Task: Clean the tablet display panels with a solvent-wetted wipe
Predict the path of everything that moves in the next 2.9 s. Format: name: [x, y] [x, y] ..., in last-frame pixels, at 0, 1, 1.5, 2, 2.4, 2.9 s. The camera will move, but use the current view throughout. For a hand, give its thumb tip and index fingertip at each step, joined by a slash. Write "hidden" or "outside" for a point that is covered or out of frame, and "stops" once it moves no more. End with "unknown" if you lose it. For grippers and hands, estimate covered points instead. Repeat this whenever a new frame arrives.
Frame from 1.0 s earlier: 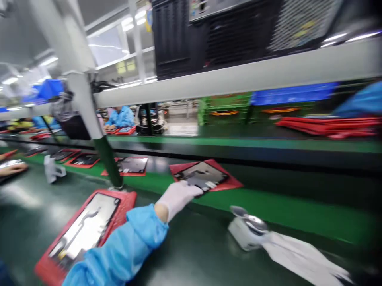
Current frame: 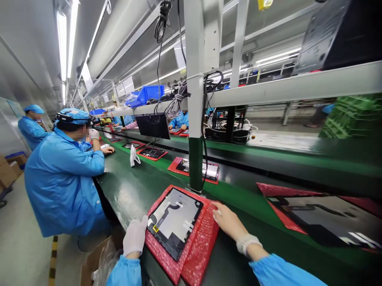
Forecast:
red bubble-wrap sleeve: [175, 230] [167, 233] hidden hidden hidden hidden
small white wipe: [241, 251] [199, 217] outside hidden outside hidden
left hand: [140, 226]/[146, 217] [140, 220]/[134, 214] outside unknown
right hand: [215, 212]/[208, 207] [193, 206]/[201, 216] unknown

